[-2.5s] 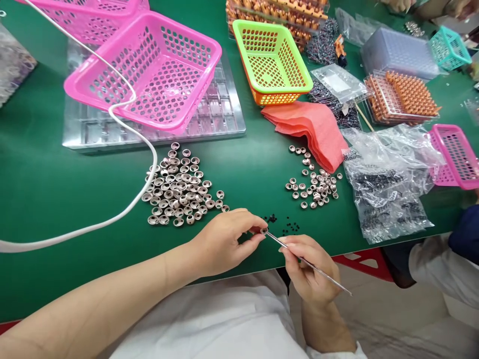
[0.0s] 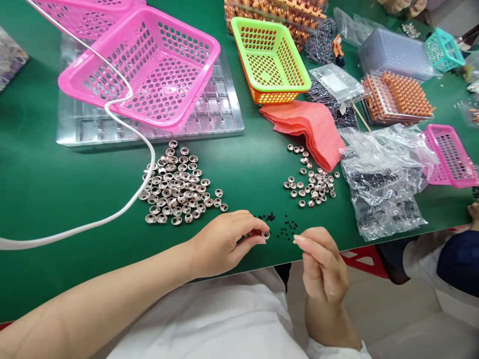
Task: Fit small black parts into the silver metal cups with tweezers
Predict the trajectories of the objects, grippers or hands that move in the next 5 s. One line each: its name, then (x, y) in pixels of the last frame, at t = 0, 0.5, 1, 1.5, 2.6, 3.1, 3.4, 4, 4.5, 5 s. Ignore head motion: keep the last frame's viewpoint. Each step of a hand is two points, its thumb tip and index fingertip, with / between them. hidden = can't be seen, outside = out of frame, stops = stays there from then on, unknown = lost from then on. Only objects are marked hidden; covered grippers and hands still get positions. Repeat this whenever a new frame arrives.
metal tweezers: hidden (291, 269) (288, 278) (288, 280) (284, 267) (325, 264) (339, 249) (313, 264) stops
silver metal cup: (266, 234) (269, 248) (269, 250) (269, 252) (268, 241) (269, 241) (266, 234) stops
left hand: (264, 236)/(268, 236) (267, 246)/(274, 247) (268, 251)/(275, 252) (267, 254)/(275, 255) (265, 243)/(271, 242) (267, 245)/(272, 242) (262, 237)/(267, 235) (263, 236)/(266, 232) stops
right hand: (301, 253)/(294, 243) (279, 258)/(268, 252) (284, 267)/(268, 260) (283, 270)/(267, 263) (274, 252)/(266, 245) (311, 253)/(294, 239) (346, 254)/(319, 236) (295, 257)/(297, 254) stops

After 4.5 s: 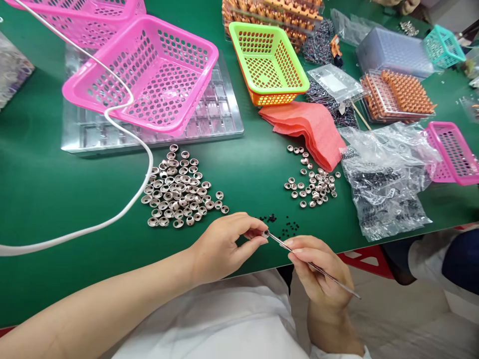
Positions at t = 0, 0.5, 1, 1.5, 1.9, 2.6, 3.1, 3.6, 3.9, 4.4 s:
metal tweezers: (313, 265) (313, 266) (314, 268) (305, 273) (299, 277) (293, 282) stops
silver metal cup: (266, 233) (266, 234) (266, 233) (270, 241) (272, 251) stops
left hand: (263, 238)/(267, 233) (263, 237)/(267, 232) (263, 238)/(267, 233) (267, 245)/(272, 242) (270, 253)/(275, 251) (268, 253)/(275, 254) stops
right hand: (295, 257)/(296, 255) (295, 257)/(295, 255) (293, 259)/(297, 257) (303, 258)/(295, 250) (282, 262)/(273, 256) (285, 269)/(269, 258) (283, 270)/(269, 261) (290, 275)/(267, 263) (281, 270)/(268, 264) (279, 269)/(267, 262)

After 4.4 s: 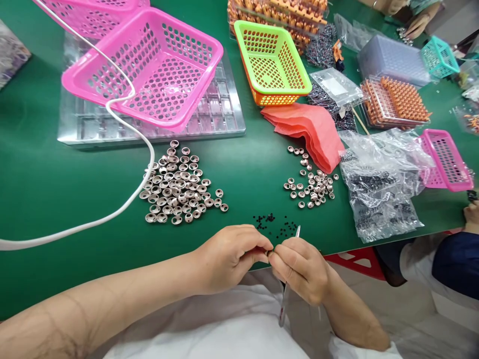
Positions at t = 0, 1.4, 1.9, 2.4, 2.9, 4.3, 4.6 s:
metal tweezers: (288, 279) (356, 242) (354, 235) (352, 234) (334, 239) (321, 244) (321, 244)
silver metal cup: (301, 204) (301, 204) (300, 204) (300, 207) (260, 218) stops
left hand: (266, 252)/(271, 255) (225, 199)/(223, 200) (299, 208)/(300, 201) (296, 208)/(299, 208) (258, 219)/(268, 214) (256, 220)/(260, 213) (255, 220)/(260, 213)
right hand: (276, 267)/(265, 260) (378, 245)/(348, 231) (350, 232)/(348, 229) (346, 231)/(345, 228) (319, 237)/(322, 231) (303, 238)/(306, 234) (302, 238)/(306, 234)

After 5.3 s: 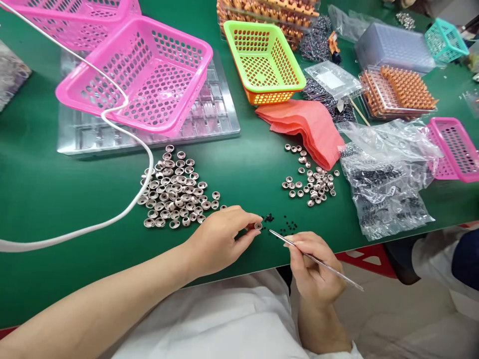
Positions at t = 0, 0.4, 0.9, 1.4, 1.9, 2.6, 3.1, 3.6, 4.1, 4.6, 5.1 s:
metal tweezers: (316, 259) (299, 262) (296, 264) (290, 266) (292, 267) (296, 267) (295, 267) (292, 270) (312, 272) (291, 274) (288, 284)
silver metal cup: (258, 225) (256, 227) (255, 227) (254, 227) (255, 227) (258, 227) (257, 227) (258, 226) (260, 228) (266, 248) (266, 255)
left hand: (256, 229)/(262, 225) (255, 229)/(261, 226) (255, 229)/(260, 227) (255, 229)/(259, 228) (257, 230)/(260, 228) (258, 232)/(261, 228) (257, 232)/(260, 229) (257, 232)/(259, 228) (258, 233)/(262, 229) (267, 252)/(271, 248) (266, 257)/(273, 256)
right hand: (291, 248)/(298, 247) (278, 249)/(279, 246) (275, 250)/(275, 247) (272, 249)/(268, 247) (273, 250)/(270, 249) (276, 252)/(273, 249) (275, 251)/(274, 249) (273, 251)/(272, 250) (295, 260)/(289, 251) (276, 260)/(267, 255) (280, 272)/(266, 264)

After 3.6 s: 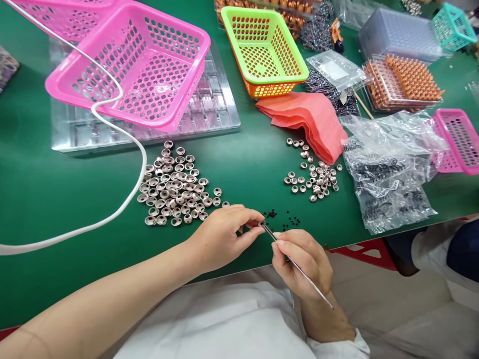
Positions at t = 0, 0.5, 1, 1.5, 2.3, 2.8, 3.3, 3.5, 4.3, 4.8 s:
metal tweezers: (297, 265) (317, 267) (296, 269) (292, 279) (293, 284) (293, 284) (291, 284) (289, 283) (316, 280) (299, 276)
silver metal cup: (262, 222) (264, 225) (270, 244) (270, 251) (273, 255) (272, 254) (271, 255) (270, 254) (272, 248) (272, 249)
left hand: (261, 228)/(262, 224) (262, 229)/(265, 225) (271, 248)/(275, 244) (271, 253)/(277, 252) (273, 257)/(279, 257) (271, 257)/(279, 257) (269, 254)/(276, 257) (267, 252)/(275, 257) (269, 249)/(274, 248) (270, 250)/(275, 249)
right hand: (277, 246)/(277, 246) (299, 255)/(293, 247) (280, 256)/(271, 251) (285, 267)/(270, 260) (289, 273)/(273, 268) (288, 274)/(270, 263) (288, 276)/(268, 263) (285, 274)/(268, 264) (287, 255)/(290, 254) (280, 259)/(273, 254)

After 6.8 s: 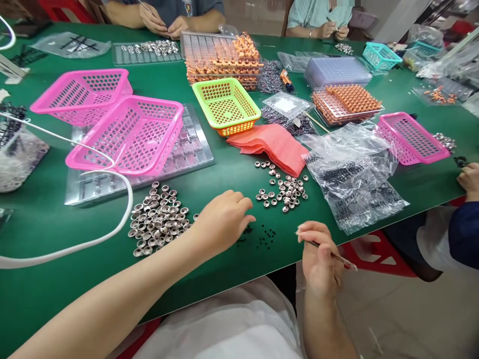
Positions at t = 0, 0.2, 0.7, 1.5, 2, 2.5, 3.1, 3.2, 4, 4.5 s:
metal tweezers: (328, 251) (327, 249) (320, 246) (301, 246) (298, 250) (297, 253) (273, 258) (272, 258) (268, 260) (267, 263)
silver metal cup: (266, 203) (266, 203) (265, 204) (233, 238) (233, 239) (234, 240) (234, 245) stops
left hand: (249, 218)/(247, 214) (263, 208)/(266, 202) (264, 208)/(266, 205) (232, 243)/(237, 237) (231, 241)/(237, 239) (232, 242)/(236, 241) (234, 246)/(238, 245) stops
right hand: (325, 247)/(302, 241) (339, 247)/(309, 233) (325, 244)/(306, 237) (286, 245)/(286, 238) (282, 247)/(283, 244) (282, 249)/(281, 246) (257, 254)/(255, 252) (255, 255)/(253, 252) (253, 257)/(245, 253) (253, 259)/(244, 254)

